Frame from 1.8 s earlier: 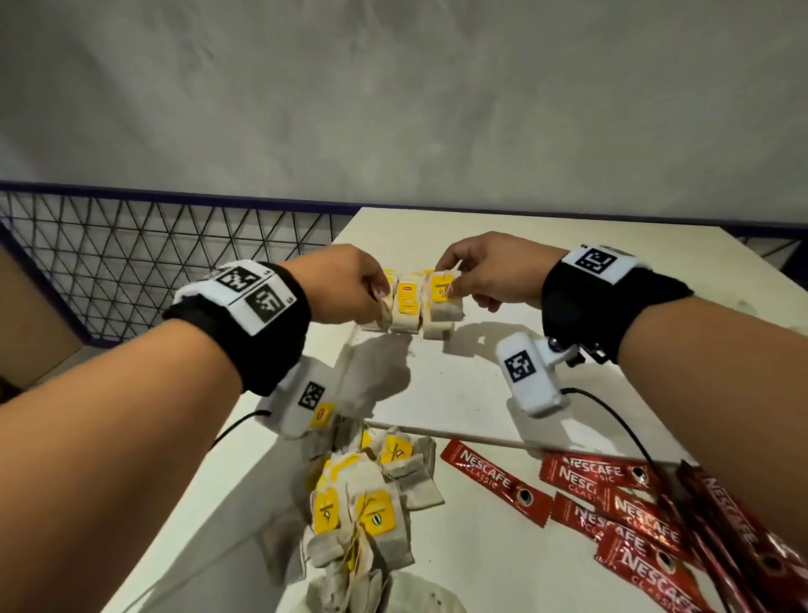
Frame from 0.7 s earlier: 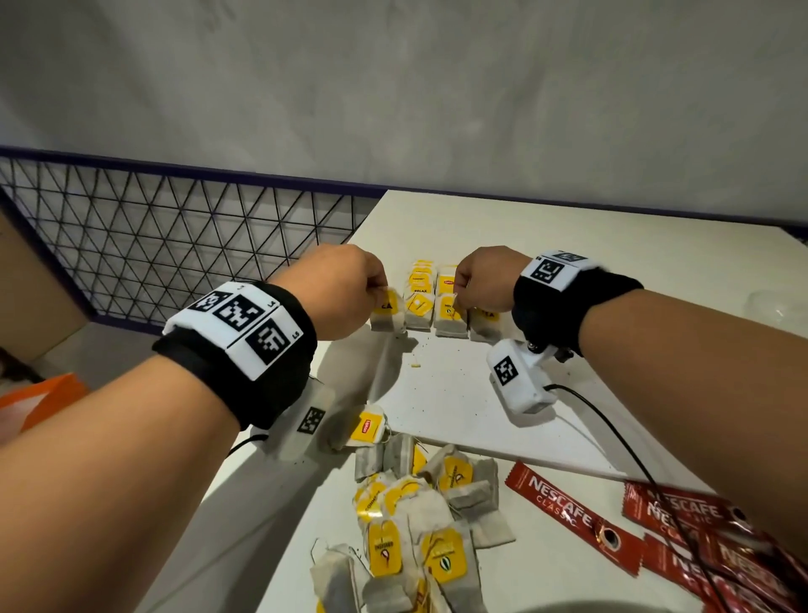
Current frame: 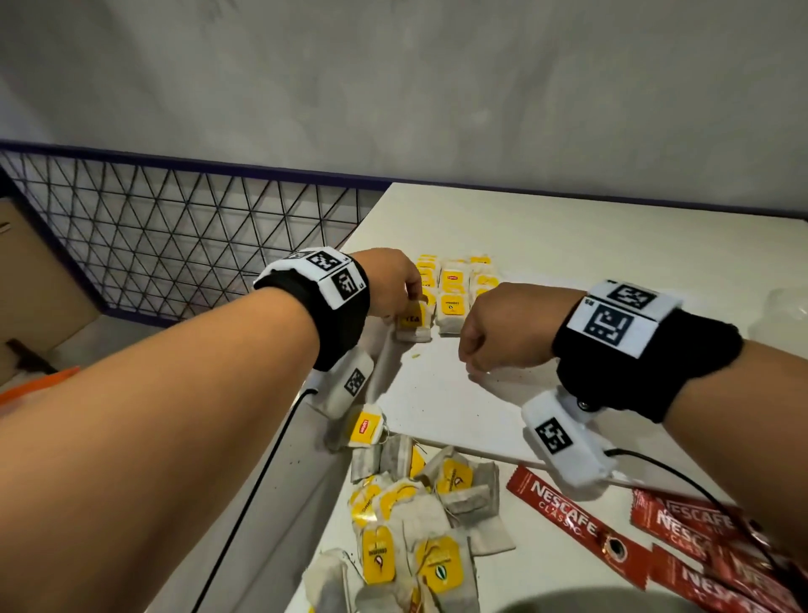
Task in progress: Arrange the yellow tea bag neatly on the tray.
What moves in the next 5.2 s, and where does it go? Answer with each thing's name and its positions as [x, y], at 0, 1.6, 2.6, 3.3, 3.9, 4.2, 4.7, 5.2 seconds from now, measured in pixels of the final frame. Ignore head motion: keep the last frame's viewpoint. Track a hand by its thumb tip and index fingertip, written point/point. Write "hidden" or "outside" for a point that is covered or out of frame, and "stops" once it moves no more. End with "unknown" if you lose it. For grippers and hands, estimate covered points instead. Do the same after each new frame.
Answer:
tea bag with yellow TEA tag: [413, 320] [337, 217] [416, 314] [422, 317] stops
bunch of tea bags: [409, 546] [409, 546] [409, 546] [426, 585] [426, 513] [414, 518] [414, 484] [417, 373]
left hand: [411, 302]/[414, 304] [379, 286]/[366, 300] [415, 289]/[409, 284] outside/[464, 582] outside/[443, 509] outside/[455, 464] [442, 541]/[460, 503] [452, 417]/[441, 371]
right hand: [466, 362]/[465, 365] [460, 361]/[475, 363] [452, 359]/[453, 353] [527, 605]/[522, 573] [492, 610]/[517, 583] outside/[536, 591] [501, 600]/[543, 580] [473, 489]/[491, 409]

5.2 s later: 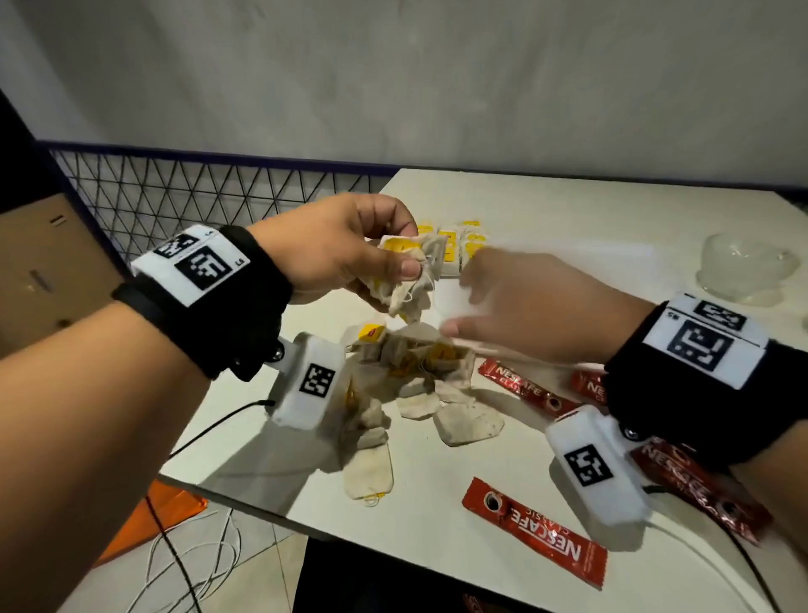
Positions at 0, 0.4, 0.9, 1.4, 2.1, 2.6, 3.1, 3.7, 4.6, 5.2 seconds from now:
bunch of tea bags: [407, 274] [422, 249] [411, 232] [393, 209] [395, 262] [428, 250] [436, 266] [383, 262] [376, 292] [375, 276]
yellow-tagged tea bag: hidden hidden [444, 220] [437, 184] [456, 180] [465, 217] [465, 210] [478, 232] [475, 268] [473, 267]
left hand: [422, 276]/[417, 254] [433, 209]/[451, 205] [407, 189]/[424, 177] [392, 166]/[408, 154] [423, 198]/[411, 212] [465, 200]/[462, 213] [477, 206]/[482, 220] [428, 228]/[411, 234] [406, 260]/[389, 262] [414, 240]/[404, 252]
right hand: [438, 329]/[457, 293] [415, 235]/[409, 209] [489, 217]/[474, 205] [475, 219]/[469, 250] [484, 83]/[470, 102] [490, 165]/[473, 151] [475, 218]/[485, 201] [479, 221]/[486, 221] [479, 259]/[487, 260] [473, 239]/[496, 249]

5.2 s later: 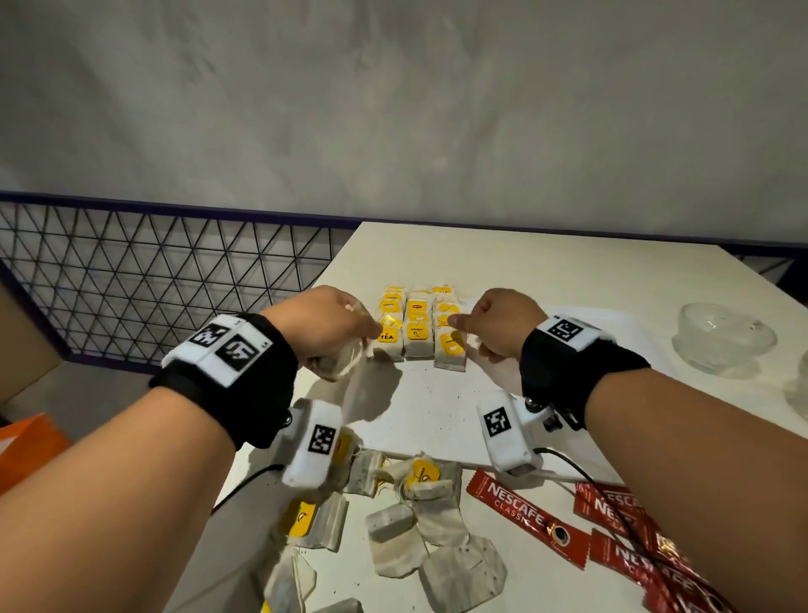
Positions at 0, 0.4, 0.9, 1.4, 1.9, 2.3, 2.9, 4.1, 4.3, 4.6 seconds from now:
bunch of tea bags: [338, 359] [362, 323] [369, 336] [357, 322] [368, 325] [369, 322] hidden hidden hidden hidden
plain white tea bag: hidden hidden [382, 279] [390, 271] [401, 277] [416, 294] [412, 355] hidden hidden [413, 354]
left hand: [383, 327]/[372, 340] [372, 261]/[390, 293] [352, 271]/[380, 298] [400, 280]/[391, 291] [392, 272]/[388, 285] [412, 278]/[404, 292] [359, 355]/[338, 355] [367, 357]/[346, 359] stops
right hand: [447, 318]/[474, 329] [387, 311]/[392, 313] [398, 258]/[405, 271] [400, 265]/[405, 271] [406, 282]/[420, 287] [402, 274]/[410, 267] [411, 339]/[417, 335] [393, 360]/[383, 358] [388, 361]/[379, 356] [396, 343]/[393, 348]

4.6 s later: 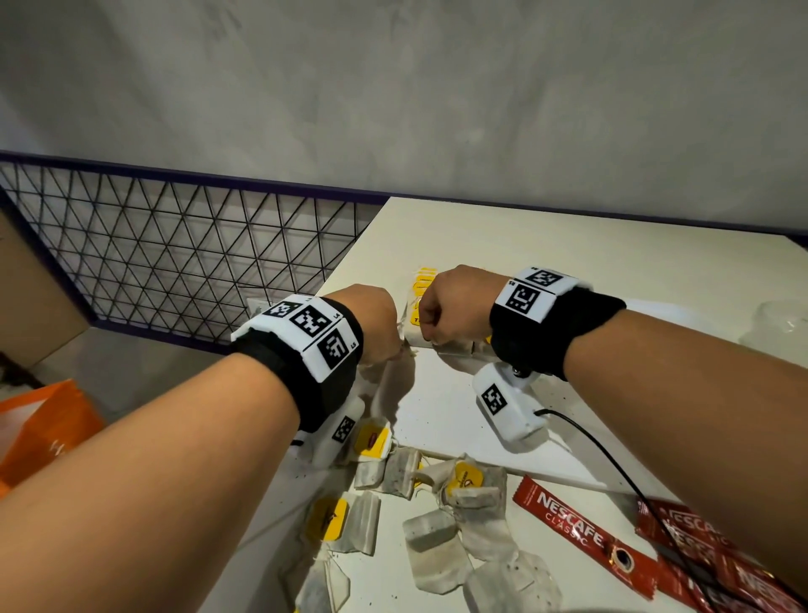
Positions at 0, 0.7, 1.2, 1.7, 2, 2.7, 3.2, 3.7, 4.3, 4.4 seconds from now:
bunch of tea bags: hidden [357, 283] [409, 302] [416, 326] [400, 316] hidden hidden hidden [355, 333] [369, 318]
yellow-tagged tea bag: hidden [360, 256] [384, 275] [410, 294] [442, 257] [428, 319] [418, 332] [417, 335] [420, 329] [420, 329]
left hand: [405, 345]/[381, 342] [343, 175]/[398, 262] [356, 202]/[449, 263] [383, 219]/[456, 291] [427, 219]/[435, 262] [392, 307]/[374, 312] [393, 356]/[373, 349] [396, 361]/[373, 353] [397, 234]/[397, 303] [364, 222]/[405, 295]
right hand: [433, 330]/[429, 335] [408, 247]/[405, 257] [410, 241]/[400, 242] [412, 275]/[418, 273] [441, 232]/[452, 229] [425, 307]/[424, 302] [416, 313]/[418, 306] [411, 331]/[416, 316] [408, 291]/[417, 287] [413, 284]/[417, 286]

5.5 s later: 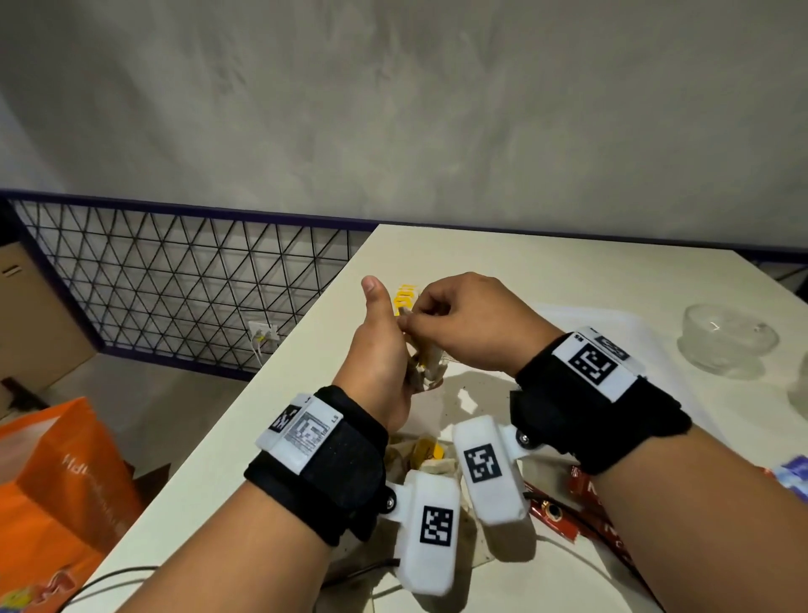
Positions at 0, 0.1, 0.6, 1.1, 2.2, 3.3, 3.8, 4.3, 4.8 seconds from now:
bunch of tea bags: [427, 360] [427, 360] [374, 336] hidden hidden [373, 334] [400, 349] [400, 353] hidden
plain white tea bag: hidden [411, 323] [432, 314] [458, 336] [458, 354] stops
yellow-tagged tea bag: hidden hidden hidden hidden hidden hidden [389, 322] [399, 299] [404, 278]
left hand: [371, 276]/[437, 317] [371, 277]/[439, 311] [414, 295]/[411, 292] [399, 336]/[386, 338] [397, 340]/[379, 343] [336, 260]/[401, 300] [347, 258]/[423, 303] [358, 262]/[423, 315] [424, 279]/[413, 298]
right hand: [397, 313]/[412, 332] [402, 308]/[417, 332] [424, 285]/[428, 294] [455, 312]/[457, 312] [439, 332]/[444, 322] [385, 280]/[390, 288] [388, 332]/[376, 310] [409, 269]/[423, 294] [406, 241]/[423, 273]

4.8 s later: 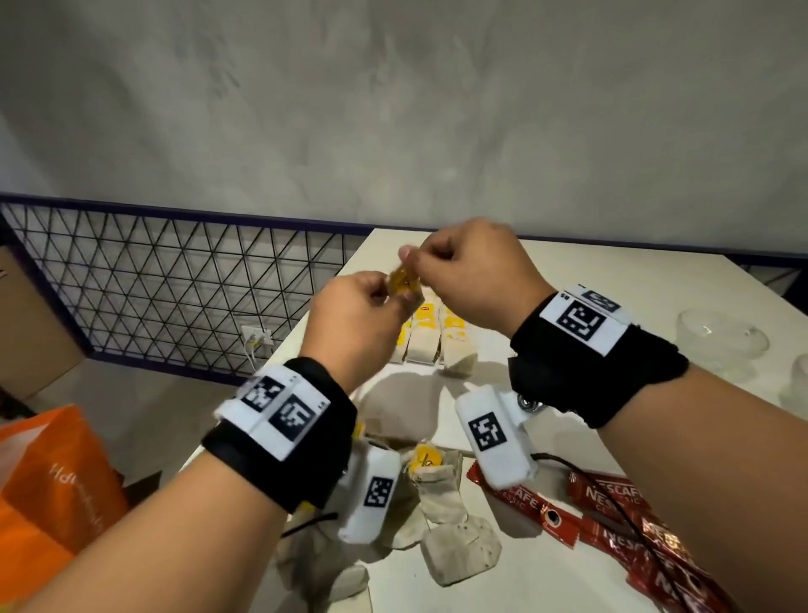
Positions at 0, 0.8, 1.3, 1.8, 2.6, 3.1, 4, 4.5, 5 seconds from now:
bunch of tea bags: hidden hidden hidden hidden hidden [381, 330] [381, 355] hidden hidden
yellow-tagged tea bag: [404, 286] [425, 331] [419, 351] stops
left hand: [423, 285]/[411, 304] [374, 350]/[344, 353] [368, 372]/[349, 366] [377, 375]/[352, 368] [432, 344]/[416, 342] [354, 237]/[399, 290] [377, 282]/[401, 308] [410, 304]/[395, 326] [418, 331]/[401, 336]
right hand: [405, 248]/[422, 279] [420, 311]/[421, 313] [434, 338]/[432, 339] [431, 325]/[434, 329] [457, 354]/[465, 349] [404, 283]/[414, 290] [411, 301]/[415, 311] [403, 305]/[412, 309] [398, 298]/[404, 309]

